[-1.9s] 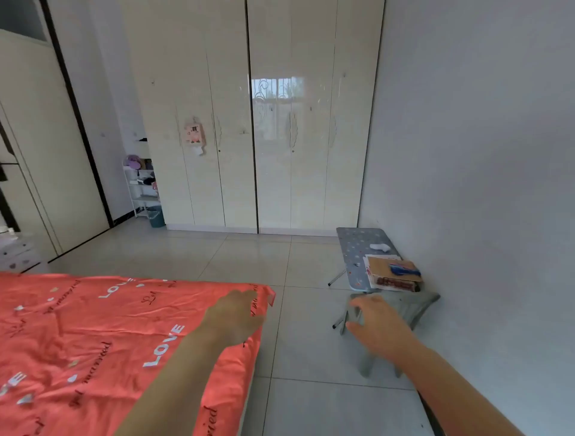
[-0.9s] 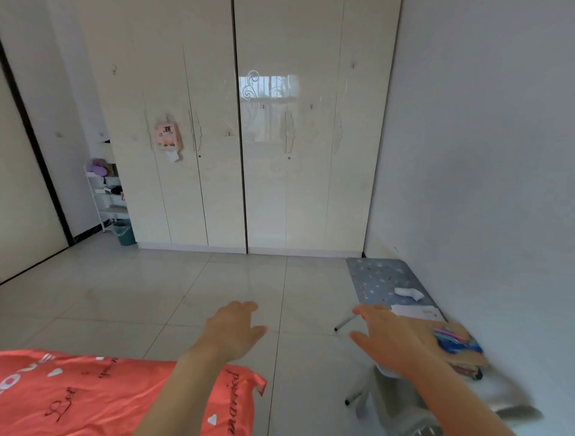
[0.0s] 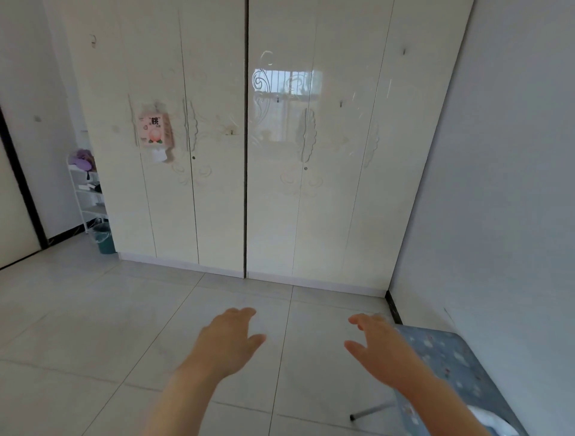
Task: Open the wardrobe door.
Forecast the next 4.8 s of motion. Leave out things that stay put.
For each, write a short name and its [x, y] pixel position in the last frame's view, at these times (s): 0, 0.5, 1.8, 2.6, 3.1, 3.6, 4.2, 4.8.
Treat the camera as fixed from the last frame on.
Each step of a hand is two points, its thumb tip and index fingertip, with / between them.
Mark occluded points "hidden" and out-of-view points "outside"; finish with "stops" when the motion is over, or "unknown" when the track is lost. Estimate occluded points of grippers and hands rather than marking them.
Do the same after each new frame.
cream wardrobe door with keyhole: [338, 126] [338, 126] [338, 126] [338, 126] [332, 127] [329, 128] [327, 123] [340, 115]
left hand: [265, 329]/[256, 301] [275, 247]/[269, 235] [277, 178]/[277, 174] [297, 141]/[298, 134] [301, 137]/[303, 129] [301, 137]/[303, 129] [308, 135]/[311, 126] [335, 137]/[340, 129]
right hand: [343, 336]/[345, 312] [318, 252]/[321, 243] [291, 183]/[294, 179] [305, 138]/[309, 130] [306, 133]/[314, 123] [312, 128]/[314, 122] [318, 128]/[319, 124] [331, 114]/[330, 104]

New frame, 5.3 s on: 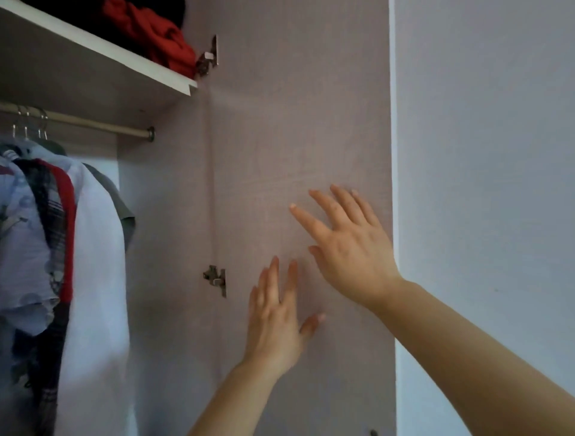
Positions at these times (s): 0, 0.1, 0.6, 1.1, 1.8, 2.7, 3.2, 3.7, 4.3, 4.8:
cream wardrobe door with keyhole: [305, 220] [314, 218] [321, 228] [220, 248] stops
left hand: [322, 307]/[288, 262] [324, 302]/[293, 265] [328, 290]/[302, 250] [257, 318]/[237, 281] outside outside unknown
right hand: [317, 247]/[301, 203] [322, 245]/[313, 206] [330, 240]/[332, 212] [299, 268]/[291, 246] [56, 364]/[43, 324] outside unknown

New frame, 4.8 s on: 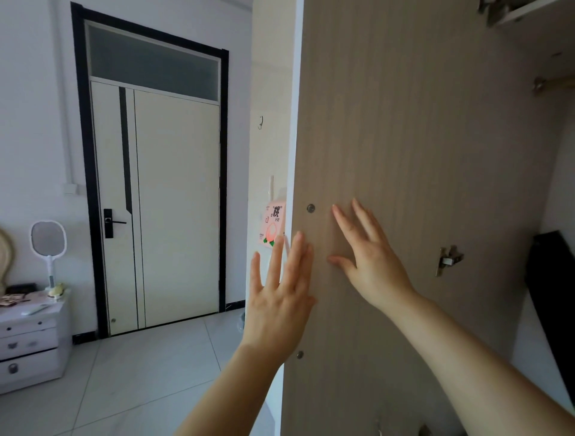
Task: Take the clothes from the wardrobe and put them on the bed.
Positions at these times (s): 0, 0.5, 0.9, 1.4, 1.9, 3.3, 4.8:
cream wardrobe door with floral pattern: [373, 229] [381, 221] stops
left hand: [304, 302]/[299, 248] [420, 344]/[404, 286] outside/[574, 286] outside outside outside outside
right hand: [329, 254]/[339, 200] [464, 305]/[460, 250] outside outside outside outside unknown

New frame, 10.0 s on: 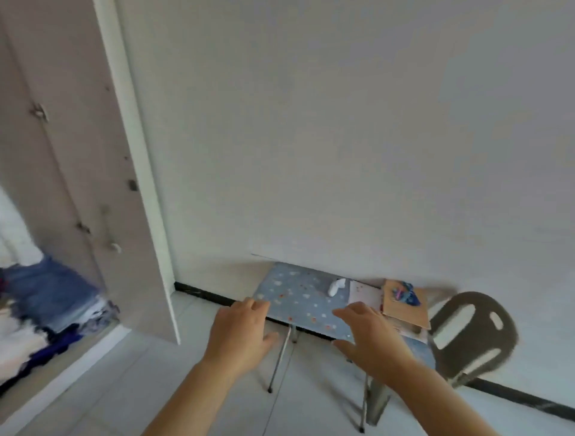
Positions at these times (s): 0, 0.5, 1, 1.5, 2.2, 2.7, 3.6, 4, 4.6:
left hand: [281, 322]/[273, 290] [131, 293]/[113, 272] [2, 253]/outside outside outside outside outside outside outside
right hand: [330, 332]/[327, 299] [186, 283]/[178, 259] [56, 238]/[48, 222] outside outside outside outside outside outside

